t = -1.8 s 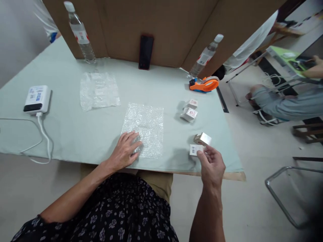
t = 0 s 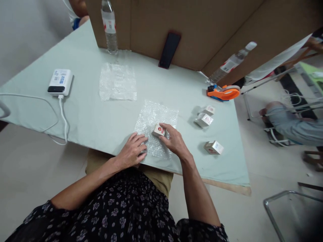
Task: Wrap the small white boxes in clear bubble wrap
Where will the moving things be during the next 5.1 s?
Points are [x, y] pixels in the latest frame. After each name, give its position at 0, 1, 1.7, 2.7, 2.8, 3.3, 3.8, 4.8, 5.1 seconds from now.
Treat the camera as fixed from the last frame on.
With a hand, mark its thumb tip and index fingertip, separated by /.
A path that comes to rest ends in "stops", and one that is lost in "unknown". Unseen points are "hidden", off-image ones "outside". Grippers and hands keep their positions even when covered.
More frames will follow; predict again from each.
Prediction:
clear bubble wrap sheet: [155, 129] [157, 129] [161, 120] [164, 123] [162, 123] [162, 124] [168, 124] [165, 129] [165, 128]
small white box: [159, 130] [158, 132] [159, 129] [156, 134] [153, 134] [152, 134] [153, 135] [161, 139] [161, 138]
left hand: [145, 152]/[146, 151] [143, 147]/[144, 150] [156, 130]/[154, 131] [152, 129]/[151, 126] [147, 128]/[147, 125] [144, 128]/[138, 127] [153, 128]/[152, 127] [157, 136]/[158, 135] [158, 137]/[158, 135]
right hand: [160, 136]/[158, 124] [161, 144]/[162, 130] [162, 130]/[163, 132] [157, 138]/[154, 134] [157, 138]/[154, 132] [154, 137]/[152, 134] [155, 138]/[154, 135] [171, 140]/[179, 134] [169, 137]/[175, 130]

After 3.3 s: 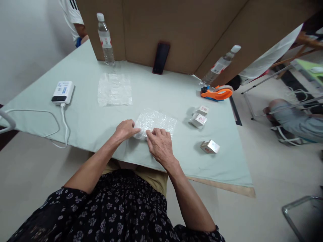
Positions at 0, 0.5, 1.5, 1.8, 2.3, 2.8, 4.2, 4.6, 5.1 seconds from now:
clear bubble wrap sheet: [155, 125] [160, 125] [159, 129] [159, 128] [154, 126] [154, 125] [156, 129] [155, 134] [153, 140]
small white box: [146, 135] [147, 135] [155, 139] [155, 138] [155, 135] [151, 134] [155, 139] [153, 138] [153, 142]
left hand: [140, 129]/[134, 129] [147, 129]/[146, 128] [152, 136]/[153, 136] [152, 137]/[152, 136] [152, 137]/[152, 138] [154, 136]/[155, 135] [153, 138]/[156, 132] [153, 137]/[151, 129] [149, 137]/[151, 133]
right hand: [148, 138]/[147, 134] [149, 139]/[148, 135] [165, 139]/[174, 134] [163, 137]/[169, 130] [155, 136]/[155, 130] [154, 142]/[151, 127] [155, 118]/[159, 120] [156, 125]/[156, 126] [151, 147]/[150, 136]

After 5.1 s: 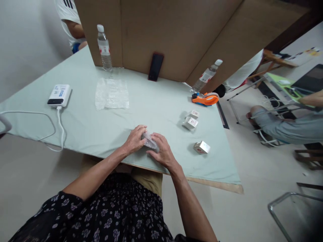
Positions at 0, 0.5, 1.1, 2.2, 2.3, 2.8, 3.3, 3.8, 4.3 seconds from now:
clear bubble wrap sheet: [149, 142] [149, 139] [149, 137] [149, 138] [148, 138] [147, 138] [146, 138] [147, 138] [186, 131]
small white box: [149, 143] [149, 140] [149, 138] [149, 139] [148, 139] [147, 139] [146, 139] [148, 139] [186, 131]
left hand: [146, 139]/[148, 135] [146, 143]/[147, 129] [147, 141]/[147, 123] [147, 141]/[147, 123] [147, 140]/[147, 123] [146, 139]/[147, 122] [146, 136]/[147, 124] [147, 135]/[147, 125] [142, 135]/[143, 127]
right hand: [148, 148]/[147, 138] [151, 134]/[152, 136] [154, 141]/[156, 134] [149, 140]/[155, 127] [148, 139]/[155, 128] [152, 128]/[152, 128] [150, 131]/[148, 135] [145, 144]/[146, 136] [183, 132]/[189, 128]

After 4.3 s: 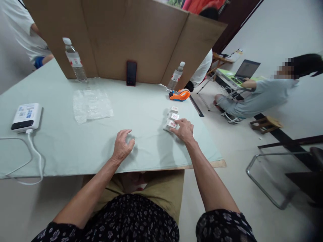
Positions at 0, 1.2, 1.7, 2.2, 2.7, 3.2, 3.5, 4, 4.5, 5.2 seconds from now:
clear bubble wrap sheet: [92, 105] [92, 105] [92, 105] [123, 128] [129, 133] [127, 134] [127, 134] [128, 134] [128, 130] [128, 124]
small white box: [187, 137] [187, 137] [187, 137] [187, 137] [186, 135] [131, 134] stops
left hand: [133, 139]/[132, 131] [87, 174]/[91, 167] [109, 119]/[106, 114] [133, 158]/[133, 149] [137, 167]/[137, 156] [128, 166]/[131, 158] [117, 160]/[123, 153] [117, 153]/[120, 154] [120, 148]/[122, 147] [126, 132]/[126, 133]
right hand: [169, 128]/[173, 122] [146, 138]/[146, 135] [148, 138]/[147, 134] [186, 140]/[192, 133] [179, 138]/[187, 133] [129, 140]/[131, 128] [129, 139]/[130, 129] [131, 139]/[133, 127] [131, 151]/[130, 149] [132, 131]/[133, 133]

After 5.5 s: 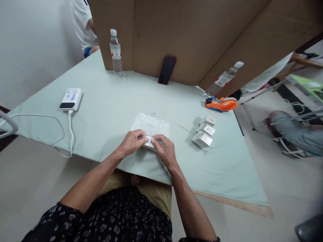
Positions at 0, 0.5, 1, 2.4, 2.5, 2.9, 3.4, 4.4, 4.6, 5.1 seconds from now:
clear bubble wrap sheet: [150, 130] [150, 135] [151, 135] [157, 137] [157, 137] [157, 138] [157, 140] [152, 140] stops
small white box: [149, 142] [148, 146] [149, 146] [150, 150] [151, 149] [148, 147] [150, 148] stops
left hand: [147, 139]/[144, 141] [146, 140]/[144, 143] [146, 141]/[144, 142] [144, 146]/[149, 149] [144, 146]/[148, 151] [147, 148]/[151, 144] [149, 149]/[151, 147] [147, 148]/[151, 134] [147, 148]/[153, 136] [148, 148]/[154, 142]
right hand: [152, 140]/[153, 142] [152, 141]/[151, 142] [157, 143]/[155, 141] [148, 152]/[146, 144] [154, 154]/[152, 147] [164, 153]/[171, 146] [160, 146]/[161, 142] [156, 143]/[154, 134] [156, 144]/[153, 135] [156, 132]/[158, 131]

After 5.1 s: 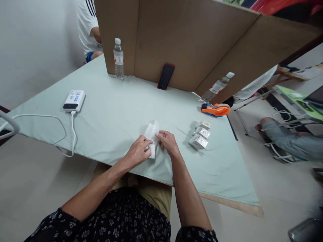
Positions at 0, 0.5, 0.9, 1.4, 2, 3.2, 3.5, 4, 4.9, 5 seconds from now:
clear bubble wrap sheet: [151, 139] [152, 141] [151, 149] [146, 153] [149, 148] [148, 148] [149, 145] [149, 143] stops
small white box: [151, 151] [150, 151] [150, 151] [147, 154] [149, 149] [148, 149] [149, 146] [149, 143] stops
left hand: [148, 149]/[153, 143] [148, 150]/[152, 144] [148, 150]/[150, 137] [142, 152]/[146, 146] [147, 151]/[149, 136] [148, 145]/[149, 139] [148, 140]/[149, 137] [147, 144]/[150, 137] stops
right hand: [155, 134]/[157, 133] [154, 132]/[154, 133] [152, 149]/[149, 149] [151, 156]/[147, 148] [154, 143]/[152, 146] [152, 140]/[150, 142] [152, 139]/[148, 139] [149, 148]/[149, 139] stops

